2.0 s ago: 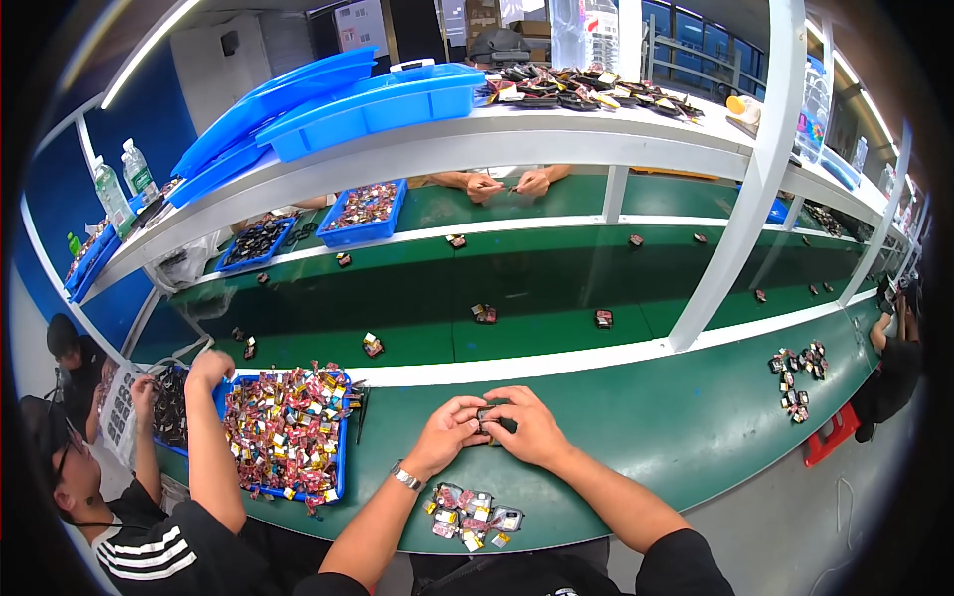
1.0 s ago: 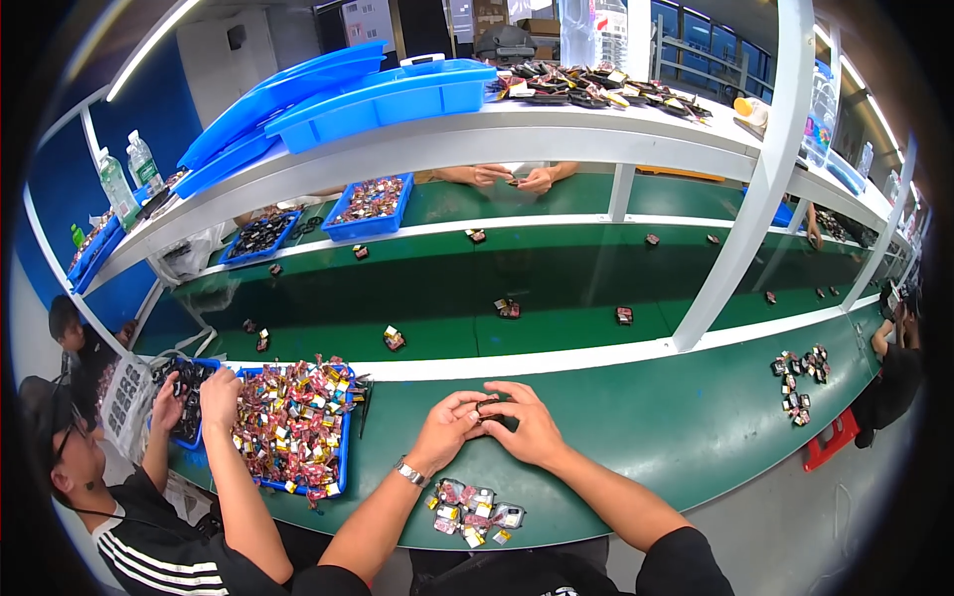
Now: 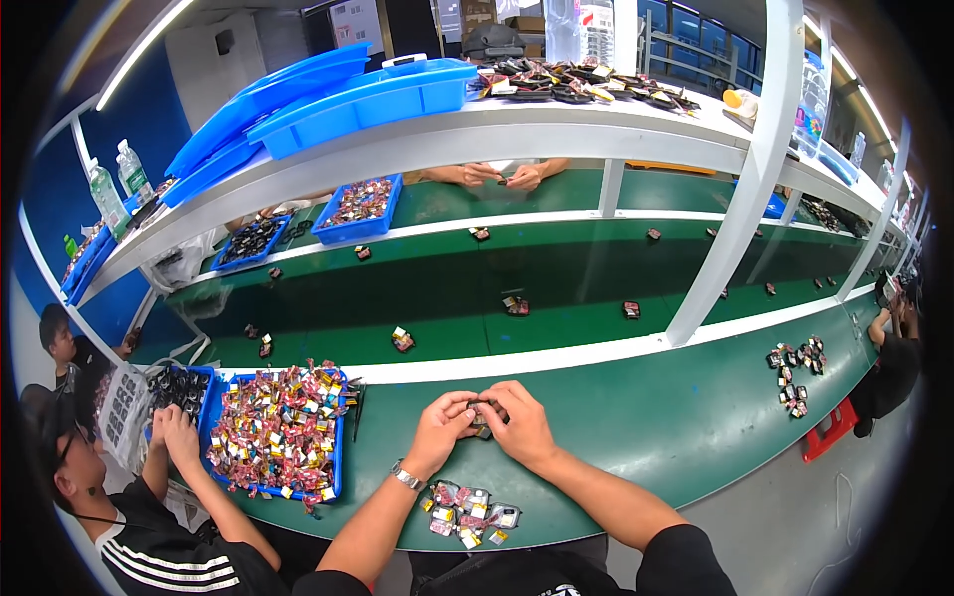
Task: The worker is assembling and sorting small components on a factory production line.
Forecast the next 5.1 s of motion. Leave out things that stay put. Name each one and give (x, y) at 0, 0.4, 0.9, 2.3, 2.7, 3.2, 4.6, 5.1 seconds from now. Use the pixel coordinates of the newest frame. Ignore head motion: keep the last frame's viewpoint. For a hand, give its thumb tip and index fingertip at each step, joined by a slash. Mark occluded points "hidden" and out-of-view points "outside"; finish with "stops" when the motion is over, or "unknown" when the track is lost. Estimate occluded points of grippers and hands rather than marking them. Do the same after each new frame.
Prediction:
right hand: (484, 407)/(486, 398) (481, 412)/(483, 397) (488, 419)/(484, 405) (511, 414)/(511, 401) (496, 425)/(494, 411) (497, 416)/(488, 407) (491, 431)/(487, 423) (488, 427)/(484, 418)

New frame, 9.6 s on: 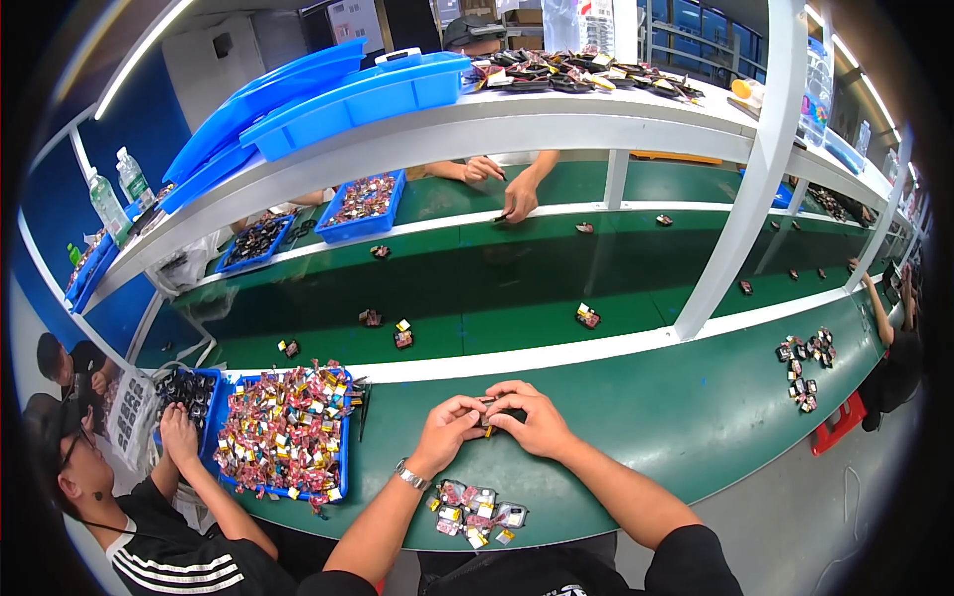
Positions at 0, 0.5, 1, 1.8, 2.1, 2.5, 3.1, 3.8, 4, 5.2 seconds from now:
small black module with circuit board and battery: (589, 316) (589, 316) (589, 316) (616, 315) (534, 435) (524, 452) stops
right hand: (493, 420)/(491, 413) (495, 419)/(493, 411) (492, 421)/(491, 411) (608, 326)/(618, 305) (544, 453)/(533, 418) (501, 426)/(493, 411) (497, 424)/(494, 417) (492, 423)/(488, 413) (493, 423)/(489, 413) (499, 417)/(490, 405)

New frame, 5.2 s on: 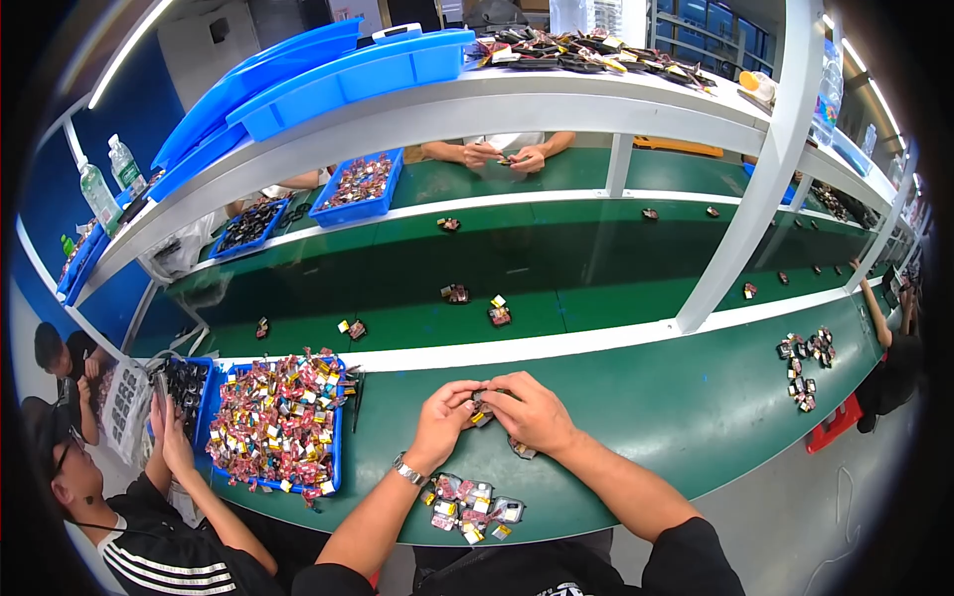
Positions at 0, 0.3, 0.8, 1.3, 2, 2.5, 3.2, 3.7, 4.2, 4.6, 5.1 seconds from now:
small black module with circuit board and battery: (480, 408) (476, 412) (490, 418) (491, 411) (523, 408) (523, 416) (598, 296) (602, 307) stops
small black module with circuit board and battery: (499, 313) (499, 313) (499, 313) (499, 313) (499, 313) (499, 313) (499, 313) (501, 366) (450, 428) (437, 422) (448, 418)
right hand: (496, 409)/(487, 397) (497, 405)/(490, 395) (492, 406)/(488, 398) (486, 407)/(489, 401) (488, 399)/(490, 391) (486, 402)/(490, 392) (597, 289)/(609, 282) (527, 366)/(529, 328) (488, 411)/(488, 388) (494, 405)/(490, 394) (500, 415)/(498, 406)

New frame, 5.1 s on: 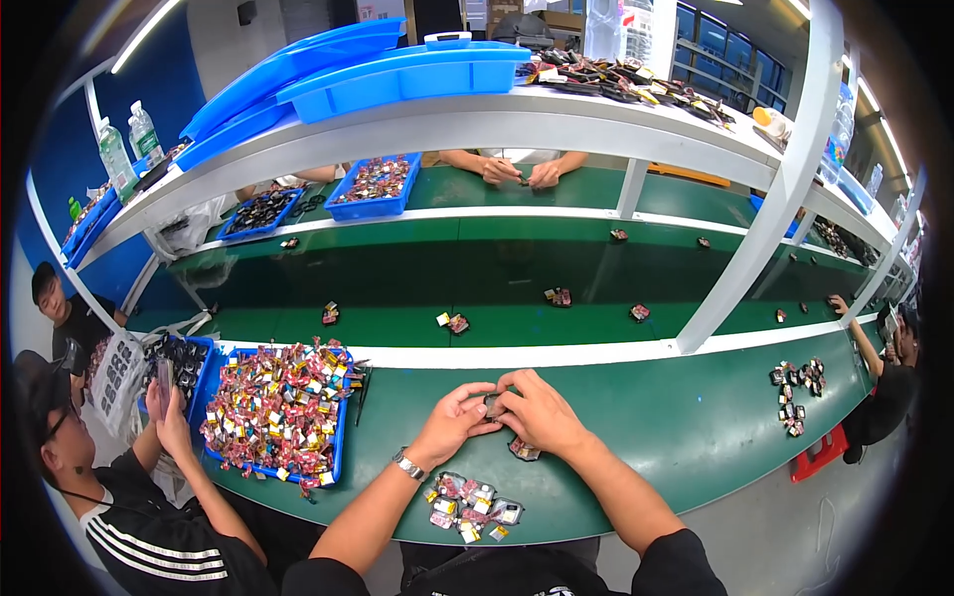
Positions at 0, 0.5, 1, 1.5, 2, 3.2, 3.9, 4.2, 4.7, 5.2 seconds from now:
small black module with circuit board and battery: (493, 405) (493, 408) (503, 413) (507, 409) (501, 406) (503, 403) (502, 410) (510, 412) (514, 412) (619, 325)
right hand: (505, 419)/(505, 410) (501, 417)/(500, 409) (498, 425)/(493, 416) (493, 417)/(492, 408) (489, 417)/(485, 407) (494, 411)/(492, 399) (493, 410)/(493, 399) (495, 406)/(496, 393) (496, 406)/(499, 392) (599, 315)/(607, 312)

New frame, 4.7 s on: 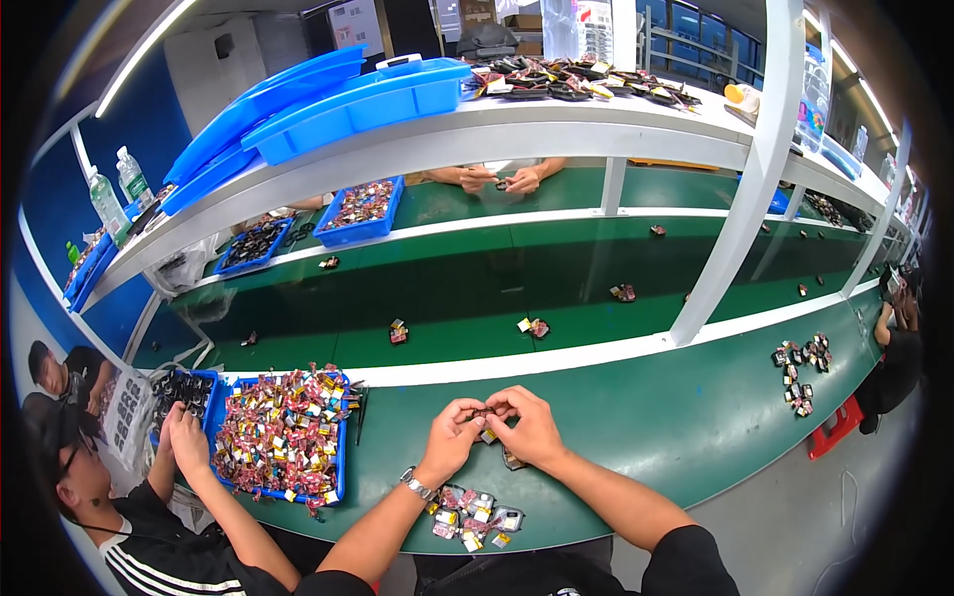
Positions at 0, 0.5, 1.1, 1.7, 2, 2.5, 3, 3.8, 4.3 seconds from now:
small black module with circuit board and battery: (487, 422) (593, 326) stops
small black module with circuit board and battery: (623, 294) (623, 294) (642, 288) (547, 409) stops
small black module with circuit board and battery: (535, 328) (535, 328) (535, 328) (535, 328) (535, 328) (496, 360) (434, 426) (464, 416) (475, 417)
left hand: (481, 419)/(483, 407) (478, 417)/(481, 399) (480, 420)/(487, 410) (483, 421)/(490, 414) (483, 422)/(490, 413) (475, 412)/(484, 403) (466, 408)/(478, 392) (472, 417)/(475, 399) (473, 419)/(476, 401)
right hand: (491, 415)/(492, 402) (590, 315)/(598, 311) (634, 299)/(656, 281) (553, 422)/(554, 384) (562, 385)/(551, 351) (545, 368)/(535, 323) (485, 415)/(480, 398) (490, 425)/(488, 419) (486, 423)/(484, 417)

